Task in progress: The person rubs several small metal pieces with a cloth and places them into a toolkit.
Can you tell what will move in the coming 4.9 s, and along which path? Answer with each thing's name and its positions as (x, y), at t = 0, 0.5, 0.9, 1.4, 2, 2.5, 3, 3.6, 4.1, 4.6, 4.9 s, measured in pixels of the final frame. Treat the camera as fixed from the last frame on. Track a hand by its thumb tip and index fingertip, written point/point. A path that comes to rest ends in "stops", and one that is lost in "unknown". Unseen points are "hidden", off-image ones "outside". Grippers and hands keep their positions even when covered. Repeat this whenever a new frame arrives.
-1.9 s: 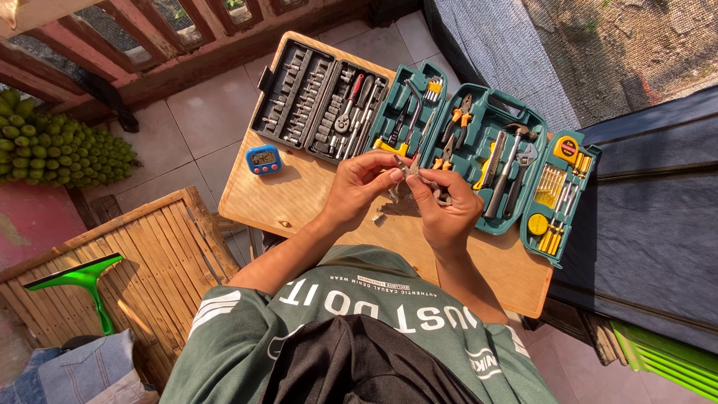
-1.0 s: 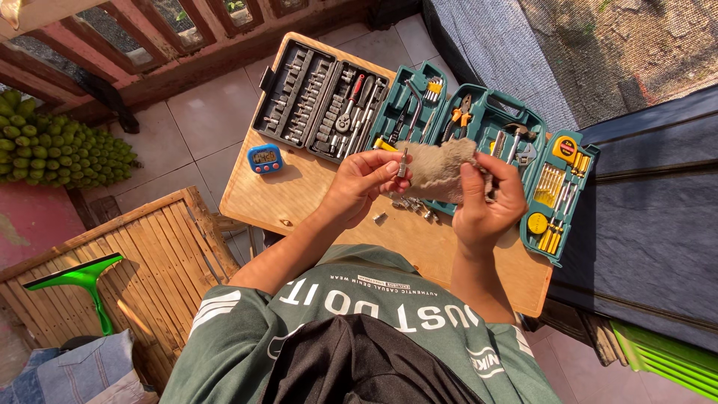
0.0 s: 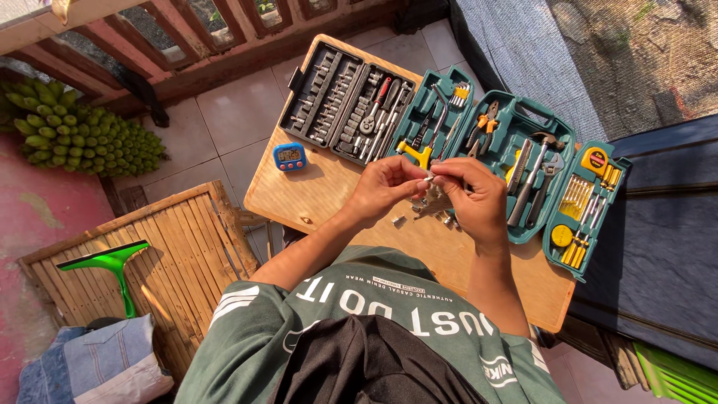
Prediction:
beige cleaning cloth: (435, 196) (436, 186) (456, 174) (456, 169) (452, 171) (451, 168) (483, 170) (498, 188) (460, 163) (441, 194) (452, 183)
small metal bit socket: (429, 177) (423, 196) (330, 97) (310, 87) hidden hidden hidden hidden hidden hidden hidden
small metal bit socket: (398, 221) (398, 221) (398, 221) (398, 221) (398, 221) (398, 221) (398, 221) (414, 195) (434, 161) (438, 176) (440, 175)
left hand: (421, 184)/(422, 177) (421, 193)/(429, 179) (332, 99)/(329, 95) (305, 84)/(308, 80) (308, 83)/(312, 83) (312, 88)/(316, 88) (389, 163)/(390, 161) (407, 208)/(407, 204) (429, 158)/(436, 143) (431, 176)/(437, 165) (430, 178)/(434, 167)
right hand: (437, 176)/(437, 167) (448, 169)/(449, 163) (474, 160)/(478, 155) (476, 158)/(480, 152) (470, 161)/(474, 155) (467, 161)/(471, 155) (506, 163)/(512, 159) (516, 181)/(525, 176) (460, 176)/(483, 160) (446, 181)/(451, 170) (447, 186)/(457, 181)

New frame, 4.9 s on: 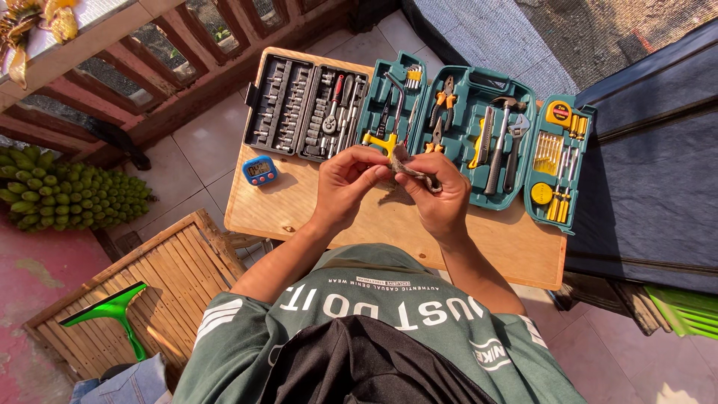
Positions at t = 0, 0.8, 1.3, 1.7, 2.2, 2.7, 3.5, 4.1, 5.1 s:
beige cleaning cloth: (404, 173) (403, 182) (401, 192) (402, 185) (402, 182) (404, 170) (407, 152) (404, 163) (399, 149)
small metal bit socket: (390, 167) (392, 173) (384, 168) (390, 175) (394, 178) (387, 162) (394, 135) (403, 144) hidden
left hand: (382, 172)/(384, 160) (386, 180)/(382, 164) (376, 166)/(385, 166) (384, 175)/(387, 164) (388, 183)/(387, 167) (380, 162)/(387, 138) (389, 140)/(388, 133) (399, 153)/(396, 142) (384, 155)/(386, 139)
right hand: (400, 176)/(408, 169) (405, 185)/(411, 181) (403, 190)/(410, 185) (401, 190)/(411, 186) (399, 191)/(409, 185) (414, 164)/(418, 151) (401, 132)/(399, 122) (421, 140)/(422, 131) (389, 167)/(391, 147)

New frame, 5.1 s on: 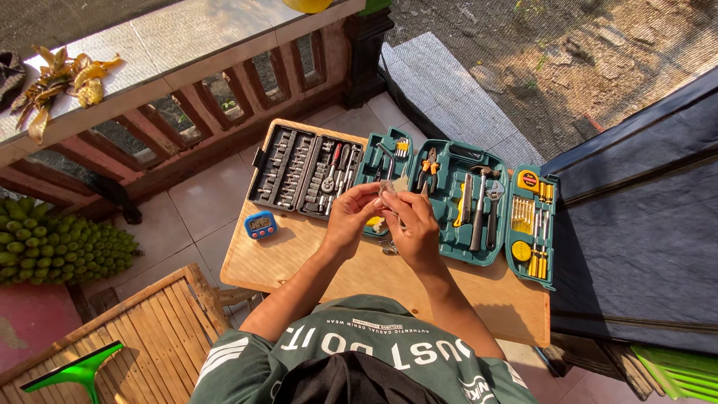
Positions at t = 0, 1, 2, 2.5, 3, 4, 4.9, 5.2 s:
beige cleaning cloth: (395, 196) (386, 215) (387, 214) (391, 207) (388, 203) (372, 214) (374, 207) (374, 208)
small metal bit socket: hidden hidden (367, 191) (384, 199) (374, 192) (353, 192) (267, 173) (268, 172)
left hand: (381, 201)/(383, 188) (378, 206)/(378, 197) (358, 193)/(356, 160) (378, 207)/(375, 191) (367, 196)/(365, 179) (349, 198)/(350, 187) (261, 178)/(264, 175) (259, 178)/(266, 176)
right hand: (386, 211)/(388, 194) (383, 209)/(387, 198) (400, 202)/(402, 190) (386, 197)/(393, 190) (397, 192)/(400, 186) (384, 205)/(383, 196) (383, 199)/(385, 192) (381, 200)/(383, 192)

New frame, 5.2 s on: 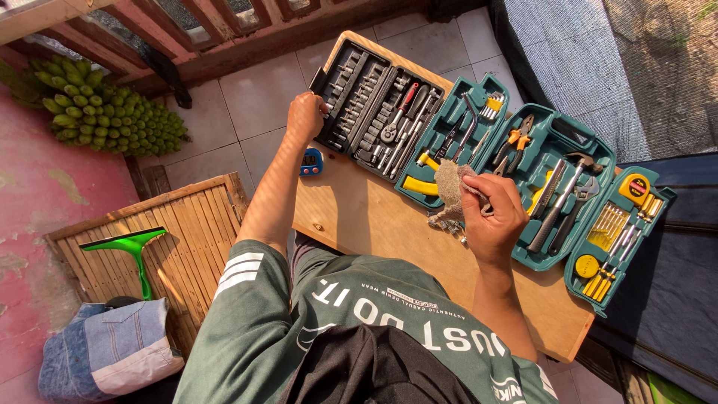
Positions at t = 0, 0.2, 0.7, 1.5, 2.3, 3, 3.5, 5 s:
beige cleaning cloth: (451, 193) (452, 192) (510, 189) (558, 220) (473, 184) (490, 204) (495, 200) (488, 215)
small chrome socket: hidden hidden hidden hidden (473, 180) (488, 200) (496, 201) (489, 215)
left hand: (317, 112)/(325, 111) (320, 112)/(325, 111) (349, 105)/(350, 107) (441, 201)/(444, 199) (468, 187)/(482, 170) (480, 207)/(492, 188) (479, 210)/(498, 192) (487, 227)/(493, 203)
right hand: (463, 186)/(469, 179) (462, 187)/(468, 180) (530, 189)/(538, 186) (575, 218)/(588, 217) (482, 192)/(485, 179) (500, 196)/(509, 186) (500, 205)/(513, 188) (502, 212)/(505, 189)

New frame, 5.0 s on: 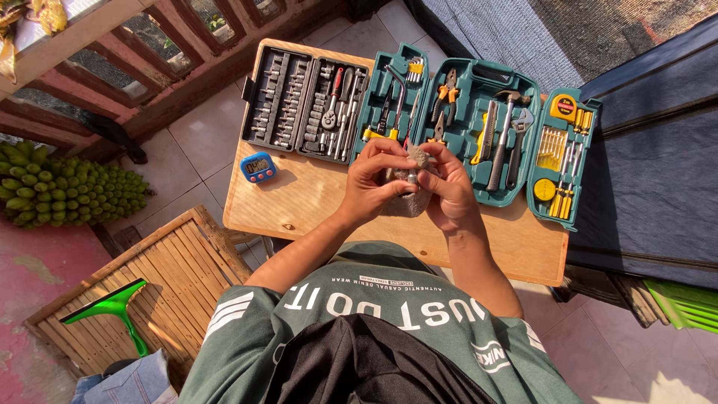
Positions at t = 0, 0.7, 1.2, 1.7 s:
beige cleaning cloth: (412, 177) (417, 170) (425, 168) (418, 166)
left hand: (414, 189)/(412, 164) (411, 182)/(406, 160) (409, 180)/(408, 162) (409, 175)/(402, 156)

